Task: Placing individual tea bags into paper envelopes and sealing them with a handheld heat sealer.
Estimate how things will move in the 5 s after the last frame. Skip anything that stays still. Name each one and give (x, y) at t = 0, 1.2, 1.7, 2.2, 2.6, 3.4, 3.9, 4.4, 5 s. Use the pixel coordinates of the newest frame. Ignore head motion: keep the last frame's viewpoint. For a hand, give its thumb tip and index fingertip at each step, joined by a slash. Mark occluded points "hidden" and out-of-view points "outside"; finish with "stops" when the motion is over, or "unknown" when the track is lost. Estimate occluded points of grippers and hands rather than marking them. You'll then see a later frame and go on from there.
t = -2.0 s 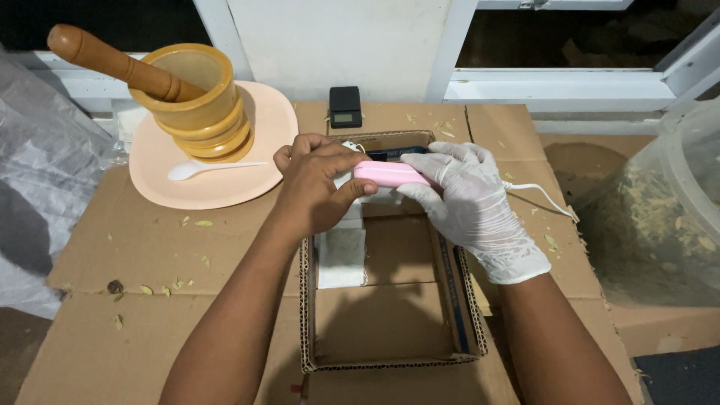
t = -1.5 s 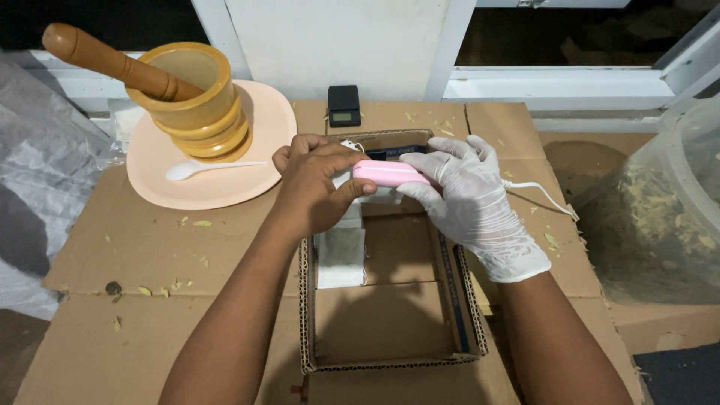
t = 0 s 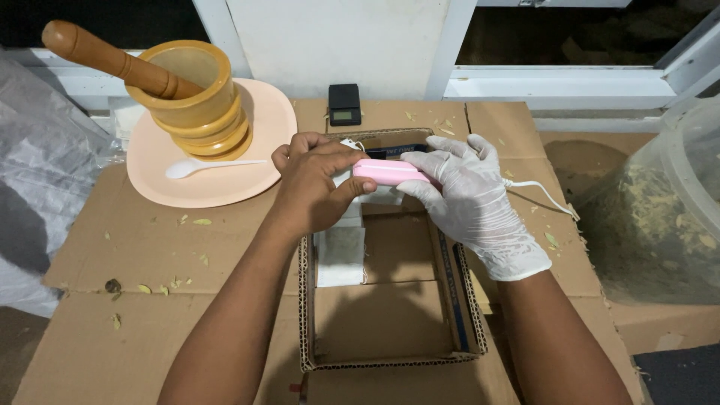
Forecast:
pink handheld heat sealer: (399, 172) (399, 172) (399, 172) (403, 172) (411, 176) (407, 180) (409, 178) (421, 161) (420, 159)
left hand: (379, 184)/(370, 167) (378, 183)/(369, 166) (378, 180)/(369, 168) (382, 185)/(372, 165) (380, 201)/(378, 144) (372, 200)/(376, 151) (371, 199)/(375, 149) (370, 191)/(377, 166) (365, 194)/(366, 192)
right hand: (403, 187)/(404, 161) (404, 189)/(402, 157) (402, 188)/(401, 156) (406, 189)/(408, 165) (418, 192)/(417, 166) (413, 199)/(412, 168) (411, 197)/(412, 165) (423, 186)/(428, 151) (420, 185)/(428, 149)

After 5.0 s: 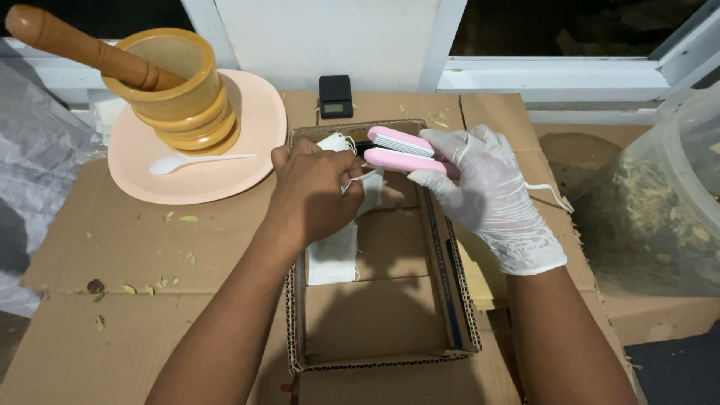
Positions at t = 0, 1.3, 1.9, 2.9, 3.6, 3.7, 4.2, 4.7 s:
pink handheld heat sealer: (411, 153) (404, 157) (428, 168) (592, 206) (625, 232) (628, 233) (624, 225) (558, 260)
white tea bag with string: (367, 190) (347, 187) hidden (346, 180) stops
brown paper envelope: (477, 264) (477, 264) (477, 264) (477, 264) (477, 264) (477, 264) (482, 255) (483, 250)
left hand: (355, 189)/(356, 187) (345, 191)/(326, 188) (396, 180)/(410, 144) (516, 230)/(529, 210) (541, 241)/(545, 230) (544, 238)/(546, 229) (475, 240)/(469, 206) (476, 204)/(479, 211)
right hand: (411, 180)/(419, 142) (407, 183)/(415, 142) (425, 196)/(427, 144) (521, 218)/(543, 224) (547, 246)/(572, 252) (545, 243)/(571, 255) (510, 260)/(528, 259) (508, 254)/(516, 250)

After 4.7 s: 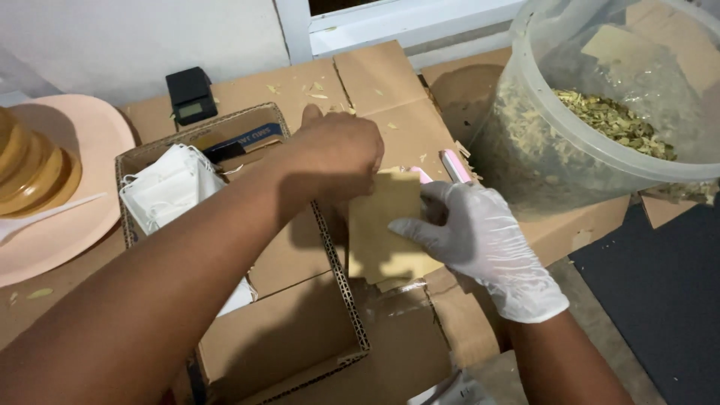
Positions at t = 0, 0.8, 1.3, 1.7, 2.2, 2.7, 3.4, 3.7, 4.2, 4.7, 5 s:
brown paper envelope: (385, 223) (298, 146) (250, 196) (242, 206) (246, 199) (250, 208) (220, 182) (226, 186) (211, 188) (220, 177) (216, 176)
left hand: (350, 181)/(352, 189) (242, 179)/(197, 198) (201, 207)/(179, 132) (217, 204)/(183, 159) (203, 187)/(184, 164) (216, 209)/(199, 160) (233, 239)/(164, 115) (219, 237)/(184, 140) (196, 235)/(167, 137) (211, 238)/(167, 117) (224, 235)/(167, 136)
right hand: (395, 226)/(407, 217) (329, 130)/(342, 77) (240, 176)/(196, 110) (223, 189)/(141, 106) (219, 178)/(202, 59) (230, 184)/(216, 96) (191, 177)/(202, 105) (194, 180)/(203, 117) (189, 197)/(186, 169) (184, 190)/(177, 201) (166, 198)/(164, 208)

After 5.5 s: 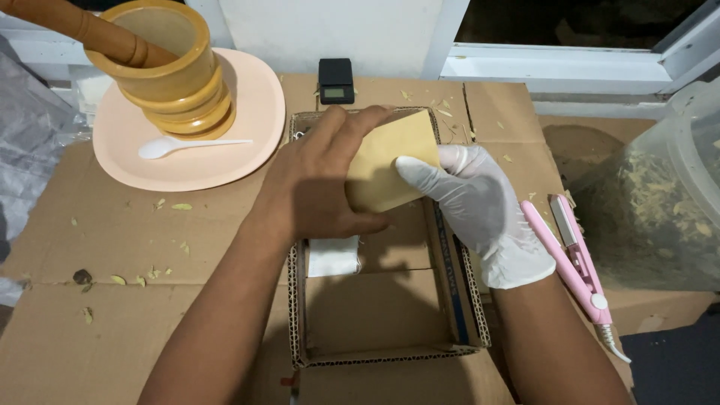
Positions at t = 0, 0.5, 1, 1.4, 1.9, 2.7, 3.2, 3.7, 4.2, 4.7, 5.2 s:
brown paper envelope: (391, 161) (395, 154) (397, 160) (384, 165) (389, 161) (399, 160) (398, 157) (399, 174) (399, 183) (394, 191) (408, 198)
left hand: (384, 228)/(388, 111) (389, 221)/(379, 104) (395, 219)/(387, 111) (402, 223)/(383, 104) (408, 217)/(382, 109) (415, 219)/(392, 113) (427, 225)/(387, 106) (412, 230)/(392, 111) (422, 236)/(384, 182) (424, 226)/(398, 174) (442, 239)/(413, 121)
right hand: (402, 163)/(384, 169) (405, 149)/(385, 164) (405, 204)/(382, 195) (370, 201)/(427, 191) (378, 187)/(413, 203) (381, 172)/(431, 194) (388, 161)/(391, 165) (397, 172)/(397, 185) (389, 200)/(415, 206) (377, 196)/(414, 225) (399, 182)/(436, 217)

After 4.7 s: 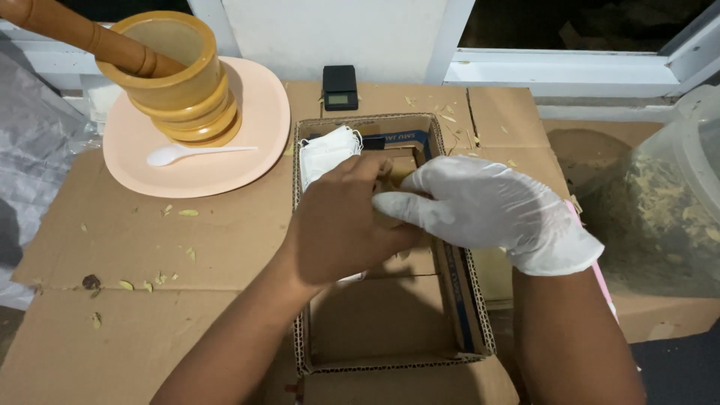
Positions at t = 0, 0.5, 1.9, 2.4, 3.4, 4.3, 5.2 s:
brown paper envelope: (398, 197) (412, 204) (402, 209) (395, 202) (388, 212) (383, 212) (397, 198)
white tea bag with string: (328, 153) (328, 153) (328, 153) (328, 153) (328, 153) (340, 154) (426, 116)
left hand: (428, 232)/(402, 180) (446, 245)/(417, 128) (386, 223)/(402, 175) (409, 230)/(372, 152) (415, 237)/(382, 184) (412, 246)/(376, 190) (423, 221)/(386, 177)
right hand: (381, 202)/(419, 230) (403, 187)/(440, 222) (418, 205)/(406, 212) (413, 201)/(405, 213) (414, 153)/(395, 159) (409, 186)/(341, 175) (437, 123)/(441, 112)

